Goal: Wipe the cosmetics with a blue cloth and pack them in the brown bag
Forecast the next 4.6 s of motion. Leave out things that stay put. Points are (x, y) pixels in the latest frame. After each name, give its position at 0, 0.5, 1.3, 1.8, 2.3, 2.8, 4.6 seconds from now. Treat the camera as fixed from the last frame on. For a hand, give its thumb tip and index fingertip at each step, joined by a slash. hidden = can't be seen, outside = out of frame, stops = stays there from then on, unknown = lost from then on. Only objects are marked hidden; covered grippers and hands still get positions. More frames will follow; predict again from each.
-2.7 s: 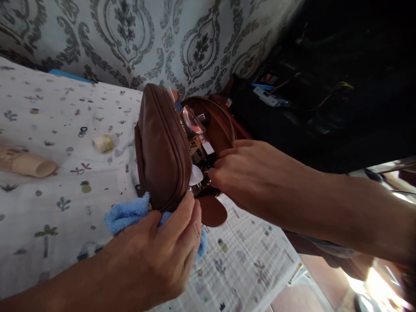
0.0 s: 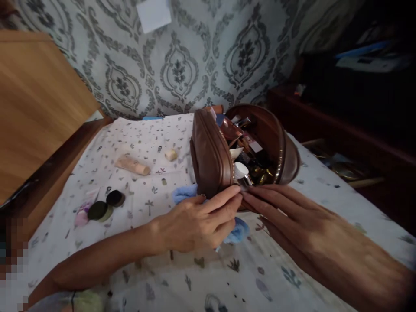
blue cloth: (234, 231) (170, 219) (88, 196) (94, 187) (113, 188) (111, 191) hidden
pink and white tube: (85, 211) (85, 211) hidden hidden hidden hidden (165, 206)
brown leather cosmetic bag: (242, 156) (232, 157) stops
left hand: (225, 221)/(228, 213) (165, 218)/(171, 218) (96, 199)/(87, 196) (95, 194)/(89, 185) (109, 192)/(109, 187) (107, 202)/(111, 193) unknown
right hand: (270, 216)/(237, 196) (246, 236)/(225, 212) (162, 242)/(151, 243) (159, 232)/(160, 223) (157, 235)/(159, 224) (153, 234)/(161, 226) (156, 203)/(156, 202)

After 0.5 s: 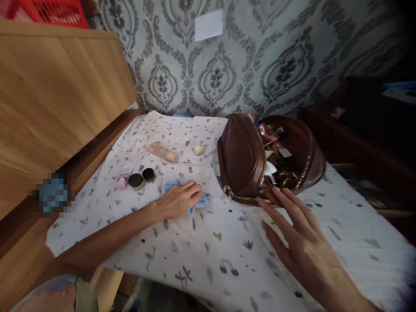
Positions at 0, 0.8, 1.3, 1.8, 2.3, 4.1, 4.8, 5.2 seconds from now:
blue cloth: (195, 199) (127, 168) (134, 161) (148, 166) (145, 168) hidden (180, 199) (194, 188)
pink and white tube: (124, 178) hidden hidden hidden hidden (197, 186) (193, 191) (196, 197)
left hand: (192, 197)/(195, 199) (133, 171)/(124, 168) (134, 167)/(130, 159) (144, 169)/(143, 165) (141, 176)/(143, 170) unknown
right hand: (267, 220)/(256, 195) (193, 211)/(182, 211) (189, 205)/(187, 200) (186, 207)/(186, 201) (183, 205)/(186, 204) (197, 178)/(188, 182) (202, 192)/(203, 188) (199, 202)/(200, 194)

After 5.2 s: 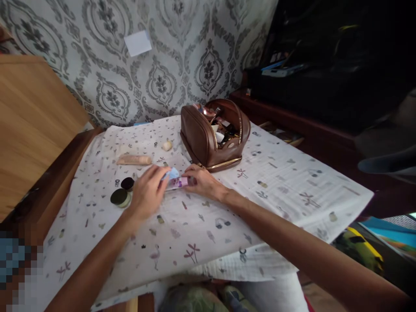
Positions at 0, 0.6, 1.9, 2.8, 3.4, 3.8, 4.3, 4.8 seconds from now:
blue cloth: (172, 174) (166, 181) (156, 181) (179, 183) (157, 178) (173, 182) (166, 182) (169, 183)
left hand: (167, 177)/(171, 172) (162, 187)/(167, 184) (159, 183)/(160, 182) (168, 187)/(177, 173) (160, 179)/(162, 184) (166, 186)/(171, 170) (157, 187)/(164, 180) (170, 188)/(169, 180)
right hand: (183, 188)/(182, 181) (183, 186)/(182, 182) (182, 188)/(179, 182) (176, 183)/(182, 184) (177, 183)/(175, 174) (176, 183)/(179, 178) stops

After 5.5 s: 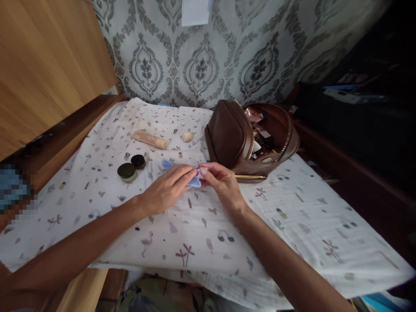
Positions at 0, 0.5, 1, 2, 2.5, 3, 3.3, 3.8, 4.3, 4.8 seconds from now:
blue cloth: (191, 179) (172, 180) (163, 181) (160, 184) (163, 184) (164, 183) (165, 188) (234, 193) (248, 187) (251, 186)
pink and white tube: (199, 172) (189, 172) (186, 173) (184, 175) (188, 176) (186, 175) (190, 179) (344, 134) (335, 135) (292, 143)
left hand: (186, 181)/(200, 170) (176, 172)/(174, 175) (174, 172)/(171, 175) (174, 173)/(173, 175) (175, 175)/(174, 177) (176, 173)/(174, 177) (183, 177)/(180, 176) (253, 170)/(246, 162) (250, 176)/(256, 167) (246, 180)/(260, 170)
right hand: (199, 169)/(198, 167) (198, 172)/(201, 169) (196, 179)/(194, 165) (198, 179)/(198, 168) (200, 172)/(201, 173) (199, 174)/(199, 173) (209, 182)/(202, 168) outside/(392, 119) outside/(381, 115) (307, 123)/(302, 126)

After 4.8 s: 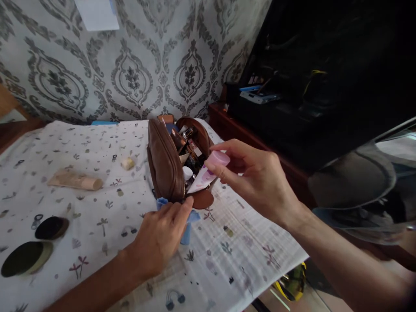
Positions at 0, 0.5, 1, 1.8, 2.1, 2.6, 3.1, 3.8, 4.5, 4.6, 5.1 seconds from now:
blue cloth: (186, 224) (189, 220) (171, 209) (137, 234) (134, 226) (131, 232) (126, 235) (74, 213) (63, 206) (52, 209) (20, 237)
pink and white tube: (207, 173) (197, 179) (199, 176) (197, 173) stops
small black jar: (52, 229) (52, 229) (52, 229) (52, 229) (52, 229) (52, 229) (52, 229) (59, 219) (66, 209) (67, 208) (70, 208)
left hand: (182, 217)/(192, 200) (183, 217)/(195, 197) (169, 206)/(185, 193) (131, 229)/(137, 220) (125, 224)/(130, 219) (123, 224)/(130, 222) (116, 225)/(126, 221) (67, 210)/(71, 206) (55, 201)/(52, 203) (42, 199)/(41, 201) (2, 242)/(5, 225)
right hand: (205, 163)/(208, 157) (193, 179)/(193, 178) (201, 178)/(196, 170) (127, 232)/(153, 245) (120, 181)/(121, 176) (124, 167)/(126, 158) (121, 165)/(128, 153) (78, 200)/(81, 197) (58, 232)/(66, 208) (59, 236)/(59, 207) (72, 221)/(59, 207)

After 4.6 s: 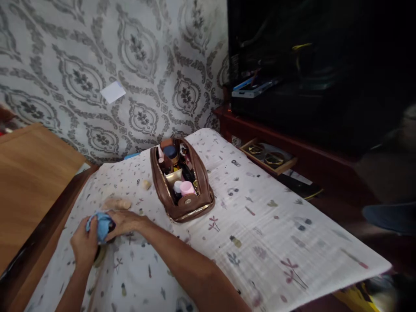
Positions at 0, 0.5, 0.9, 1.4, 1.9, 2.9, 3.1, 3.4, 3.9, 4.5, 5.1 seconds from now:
blue cloth: (101, 226) (86, 244) (89, 247) (123, 220) (126, 221) (128, 226) (128, 226) (126, 226) (123, 221) hidden hidden
round green jar: (99, 255) (99, 255) (93, 253) (113, 237) (133, 221) (140, 220) (140, 220) (138, 221) (134, 221) (135, 212) (164, 200)
left hand: (95, 219)/(95, 221) (79, 246)/(80, 237) (92, 250)/(92, 238) (121, 223)/(126, 213) (119, 214)/(126, 218) (129, 222)/(136, 211) (130, 222)/(137, 214) (129, 223)/(134, 213) (121, 219)/(130, 209) unknown
right hand: (105, 245)/(105, 224) (113, 235)/(106, 225) (102, 237)/(102, 224) (118, 223)/(124, 225) (123, 227)/(134, 213) (129, 216)/(136, 208) (128, 217)/(135, 210) (125, 220)/(133, 210) (120, 229)/(128, 214) (124, 229)/(125, 203) (150, 216)/(157, 187)

